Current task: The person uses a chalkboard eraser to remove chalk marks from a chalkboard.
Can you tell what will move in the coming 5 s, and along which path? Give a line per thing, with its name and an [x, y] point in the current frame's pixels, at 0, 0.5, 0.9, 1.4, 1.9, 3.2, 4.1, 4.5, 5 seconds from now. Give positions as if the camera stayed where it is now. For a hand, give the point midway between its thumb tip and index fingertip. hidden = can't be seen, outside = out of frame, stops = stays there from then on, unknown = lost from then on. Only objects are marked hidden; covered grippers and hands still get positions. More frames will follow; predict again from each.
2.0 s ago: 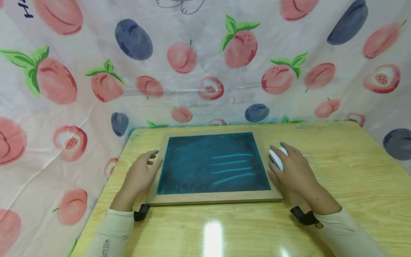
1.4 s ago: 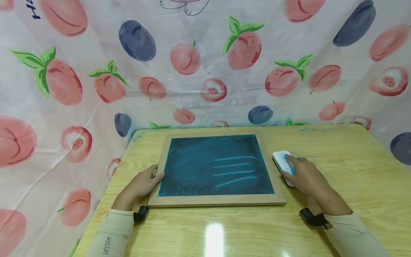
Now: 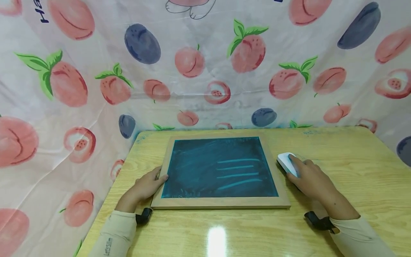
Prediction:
white chalkboard eraser: [289, 166] [279, 167] [273, 175] [273, 179] [273, 180] [257, 188] [278, 179] [269, 180] [247, 188]
right hand: [289, 165] [279, 168] [274, 175] [273, 179] [273, 181] [255, 189] [276, 181] [267, 183] [246, 190]

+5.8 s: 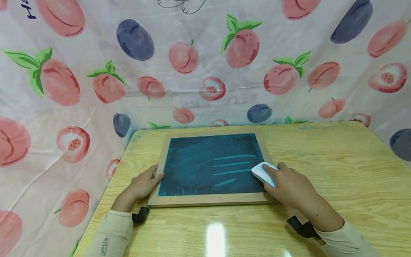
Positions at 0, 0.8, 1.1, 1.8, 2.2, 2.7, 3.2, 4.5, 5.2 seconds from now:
white chalkboard eraser: [266, 175] [254, 179] [241, 183] [230, 185] [253, 178] [258, 177] [238, 185] [251, 181] [257, 181]
right hand: [265, 175] [252, 180] [240, 184] [229, 185] [252, 179] [256, 179] [238, 185] [251, 183] [255, 183]

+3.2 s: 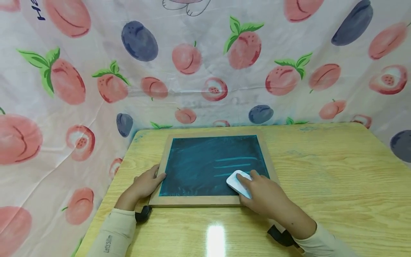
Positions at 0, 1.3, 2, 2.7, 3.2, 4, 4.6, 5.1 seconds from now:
white chalkboard eraser: [240, 184] [253, 181] [259, 181] [235, 190] [261, 178] [251, 181] [246, 182] [262, 171]
right hand: [240, 184] [253, 182] [257, 183] [235, 191] [259, 179] [250, 181] [245, 183] [262, 172]

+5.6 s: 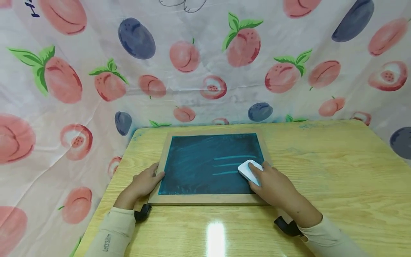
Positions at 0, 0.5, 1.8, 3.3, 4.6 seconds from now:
white chalkboard eraser: [251, 173] [225, 181] [241, 175] [261, 164] [239, 171]
right hand: [250, 174] [224, 182] [240, 176] [260, 165] [239, 170]

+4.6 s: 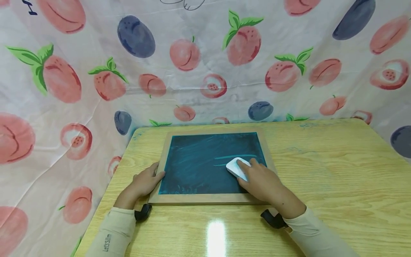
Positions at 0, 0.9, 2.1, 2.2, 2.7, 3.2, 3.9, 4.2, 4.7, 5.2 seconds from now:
white chalkboard eraser: [239, 170] [249, 164] [242, 163] [243, 162] [238, 164] [208, 180] [232, 162] [234, 162] [223, 171] [215, 181]
right hand: [239, 170] [247, 164] [241, 164] [242, 163] [237, 164] [208, 180] [231, 163] [232, 163] [221, 172] [214, 182]

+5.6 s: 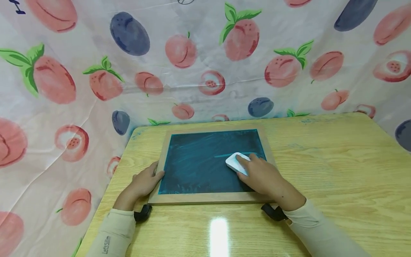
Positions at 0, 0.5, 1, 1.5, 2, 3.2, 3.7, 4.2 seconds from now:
white chalkboard eraser: [238, 163] [262, 154] [259, 157] [235, 174] [259, 158] [258, 154] [235, 168] [247, 158]
right hand: [238, 165] [261, 154] [257, 158] [235, 177] [257, 158] [258, 155] [237, 171] [248, 161]

